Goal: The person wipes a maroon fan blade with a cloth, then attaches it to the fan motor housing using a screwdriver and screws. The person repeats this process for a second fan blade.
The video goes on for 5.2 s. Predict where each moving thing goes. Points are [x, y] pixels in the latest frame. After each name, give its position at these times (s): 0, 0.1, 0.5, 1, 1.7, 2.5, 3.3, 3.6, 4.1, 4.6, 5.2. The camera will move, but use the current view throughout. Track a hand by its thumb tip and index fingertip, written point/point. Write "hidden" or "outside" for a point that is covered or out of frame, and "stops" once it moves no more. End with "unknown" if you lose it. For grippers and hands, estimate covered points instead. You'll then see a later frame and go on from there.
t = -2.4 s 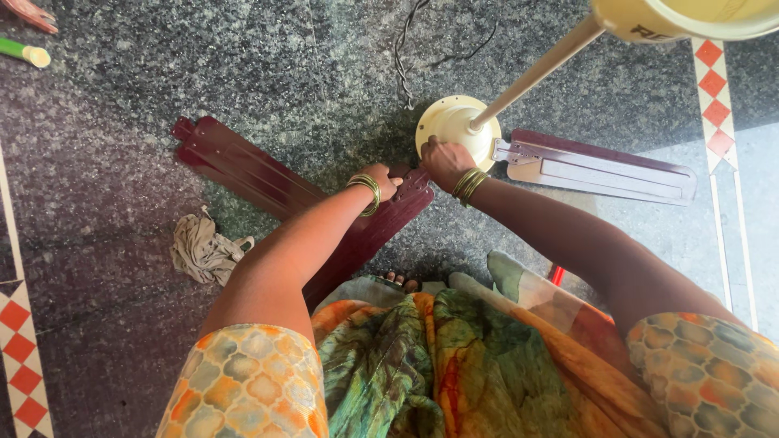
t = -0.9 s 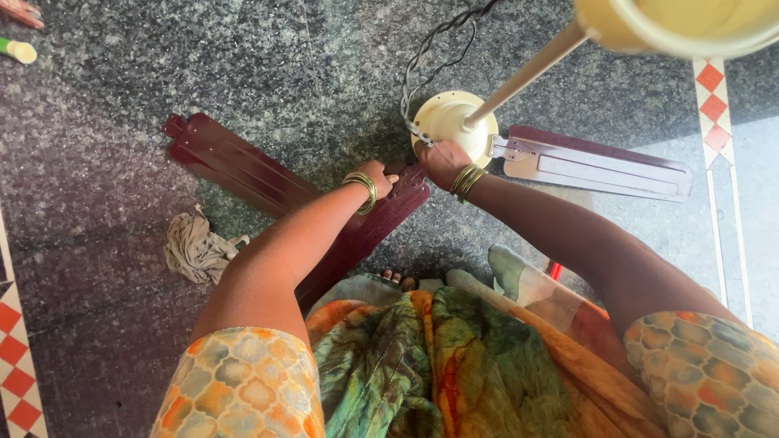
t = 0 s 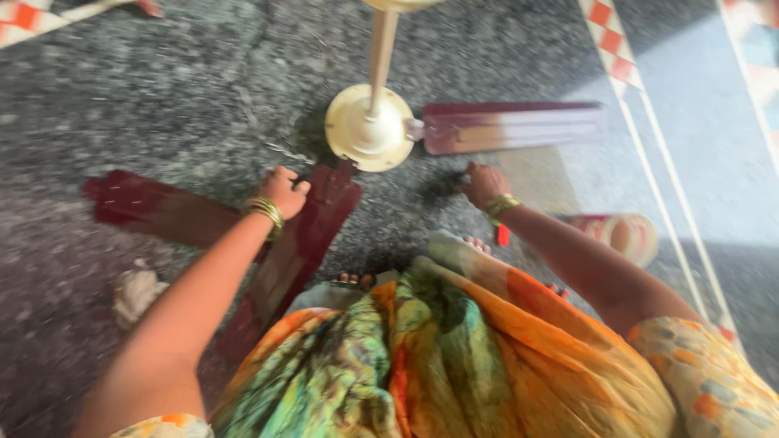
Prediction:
red-handled screwdriver: [503, 235] [503, 235] [503, 235] [503, 235] [503, 235] [503, 235] [503, 235] [489, 226] [493, 200] [379, 313] [332, 244]
maroon fan blade: [296, 252] [301, 252] [310, 253] [313, 256] [314, 258] [313, 256] [312, 252] [306, 249] [303, 248] [311, 255] [311, 255]
small metal screw: hidden hidden [458, 173] [346, 159] [349, 159] [351, 157] hidden hidden hidden hidden hidden
left hand: [305, 185]/[288, 175] [307, 191]/[290, 183] [323, 203]/[295, 186] [331, 208]/[301, 189] [329, 208]/[305, 196] [329, 207]/[305, 198] [326, 206]/[294, 187] [322, 204]/[292, 186] [322, 205]/[313, 209] [365, 254]/[350, 243] [345, 242]/[343, 232]
right hand: [462, 190]/[470, 174] [462, 183]/[468, 170] [461, 176]/[458, 164] [351, 157]/[349, 159] [357, 155]/[360, 156] [366, 156]/[365, 156] [453, 170]/[470, 155] [484, 207]/[496, 184] [488, 174]/[491, 165] [416, 248]/[407, 233] [370, 217]/[358, 218]

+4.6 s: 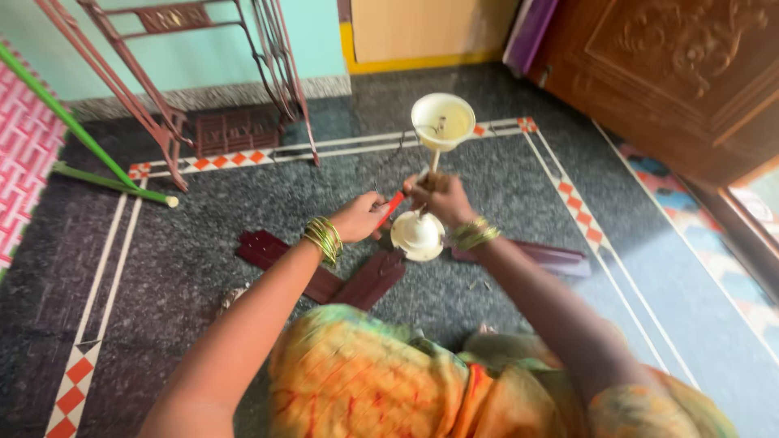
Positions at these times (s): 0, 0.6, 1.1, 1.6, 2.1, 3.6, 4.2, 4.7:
red-handled screwdriver: [391, 207] [377, 240] [367, 224] [376, 216] [377, 213] stops
left hand: [391, 208]/[386, 214] [385, 248]/[386, 247] [375, 232]/[373, 229] [378, 225]/[377, 222] stops
right hand: [410, 189]/[407, 187] [402, 234]/[395, 238] [416, 233]/[430, 203] [409, 230]/[424, 198] stops

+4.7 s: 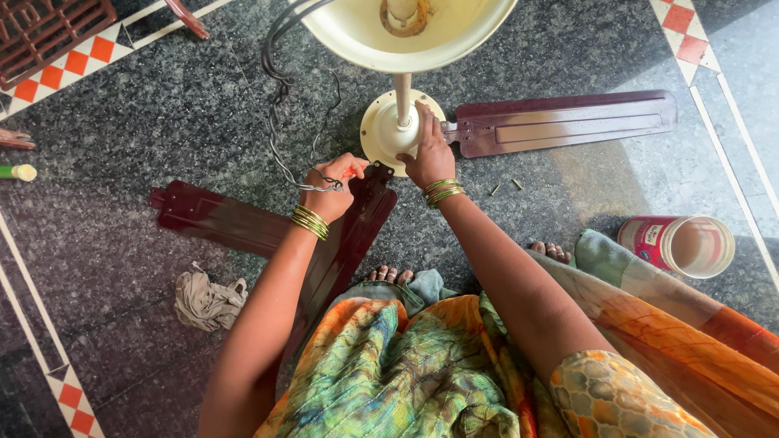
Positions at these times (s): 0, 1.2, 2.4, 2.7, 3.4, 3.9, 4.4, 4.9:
left hand: [347, 176]/[357, 172] [364, 150]/[356, 151] [357, 167]/[379, 138] [358, 161]/[359, 128] [366, 181]/[385, 139] [381, 157]/[360, 159] [360, 163]/[365, 142] [315, 175]/[310, 161]
right hand: [400, 158]/[420, 100] [401, 159]/[422, 101] [400, 159]/[426, 103] [415, 176]/[421, 160] [373, 174]/[374, 161] [376, 168]/[373, 156] [370, 165]/[369, 153] [372, 180]/[377, 167]

